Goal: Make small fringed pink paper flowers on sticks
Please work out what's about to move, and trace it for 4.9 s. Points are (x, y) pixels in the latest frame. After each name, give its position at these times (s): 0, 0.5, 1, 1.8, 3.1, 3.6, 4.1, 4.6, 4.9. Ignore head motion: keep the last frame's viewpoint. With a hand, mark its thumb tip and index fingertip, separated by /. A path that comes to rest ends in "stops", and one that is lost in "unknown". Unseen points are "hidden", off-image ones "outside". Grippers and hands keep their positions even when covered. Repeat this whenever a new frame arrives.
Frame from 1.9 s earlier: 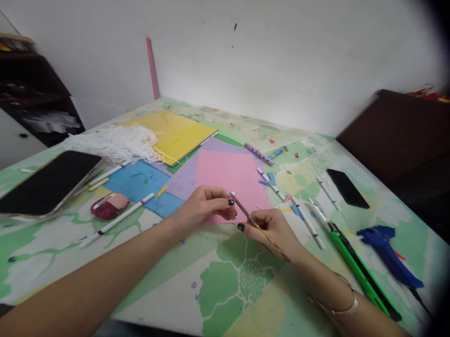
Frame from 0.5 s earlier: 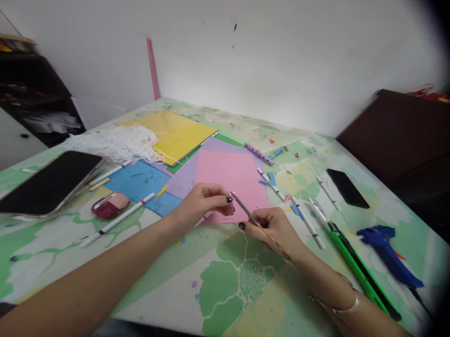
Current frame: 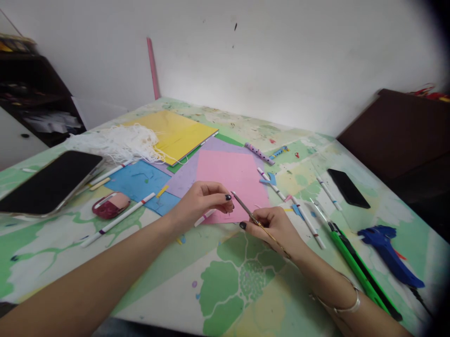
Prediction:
left hand: (232, 198)/(232, 204) (230, 195)/(230, 198) (230, 194)/(231, 195) (230, 194)/(230, 196) (228, 193)/(229, 196) (229, 193)/(229, 196) (229, 194)/(228, 198) (229, 196)/(228, 199) (229, 190)/(228, 199)

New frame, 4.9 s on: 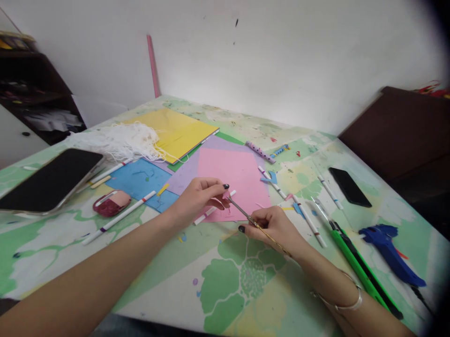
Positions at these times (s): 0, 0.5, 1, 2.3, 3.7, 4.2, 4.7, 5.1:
gold-handled metal scissors: (253, 222) (253, 221) (253, 221) (256, 222) (253, 235) stops
small pink paper piece: (226, 195) (227, 194) (227, 195) (224, 199) (220, 218) stops
left hand: (230, 188)/(229, 197) (227, 194)/(228, 195) (228, 195)/(228, 197) (224, 196)/(223, 198) (215, 218)/(220, 221) stops
right hand: (242, 228)/(263, 234) (243, 227)/(263, 233) (242, 227)/(264, 233) (244, 232)/(267, 235) (245, 251)/(265, 249) stops

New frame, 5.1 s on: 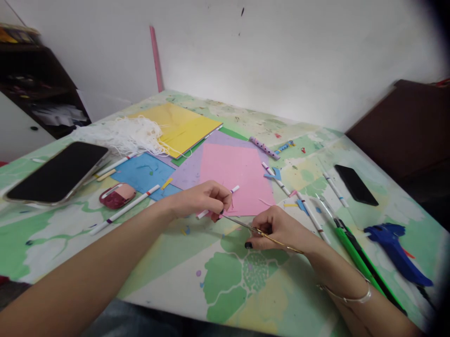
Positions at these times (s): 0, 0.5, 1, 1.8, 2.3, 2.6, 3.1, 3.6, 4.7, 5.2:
gold-handled metal scissors: (257, 231) (257, 231) (259, 228) (253, 214) (246, 212) stops
small pink paper piece: (224, 213) (224, 213) (223, 208) (242, 195) (238, 197) (238, 196) (238, 196) (237, 194) (235, 189) (235, 189)
left hand: (219, 213)/(223, 216) (219, 213)/(223, 217) (223, 202)/(227, 204) (242, 192)/(240, 192) (240, 190)/(237, 195) (240, 190)/(238, 195) (240, 191)/(238, 195) (240, 191)/(237, 195) (235, 188)/(234, 191) (235, 187)/(235, 191)
right hand: (248, 247)/(267, 244) (248, 246)/(264, 246) (250, 241)/(271, 240) (241, 215)/(247, 226) (236, 212)/(235, 220) (234, 212)/(236, 222) (234, 211)/(236, 222) (234, 211)/(237, 222) (238, 212)/(247, 227) (239, 213)/(250, 227)

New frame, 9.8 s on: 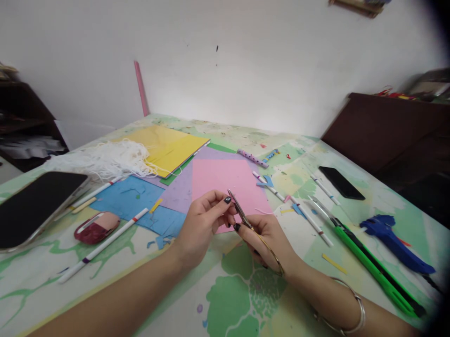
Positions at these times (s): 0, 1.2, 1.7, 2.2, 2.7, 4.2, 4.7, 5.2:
gold-handled metal scissors: (248, 224) (248, 223) (248, 223) (248, 223) (248, 224) (260, 201) stops
small pink paper piece: (232, 202) (230, 200) (230, 199) (228, 196) (227, 196) (232, 202) (240, 220) (243, 222)
left hand: (234, 200)/(234, 204) (232, 198)/(230, 203) (232, 198)/(230, 203) (231, 196)/(228, 201) (229, 196)/(227, 200) (235, 197)/(233, 201) (247, 214)/(245, 220) (249, 218)/(252, 223)
right hand: (235, 226)/(243, 240) (236, 227)/(250, 241) (236, 227)/(251, 241) (237, 227)/(253, 241) (237, 228)/(253, 241) (264, 210)/(262, 211) (242, 217)/(237, 221) (249, 219)/(245, 224)

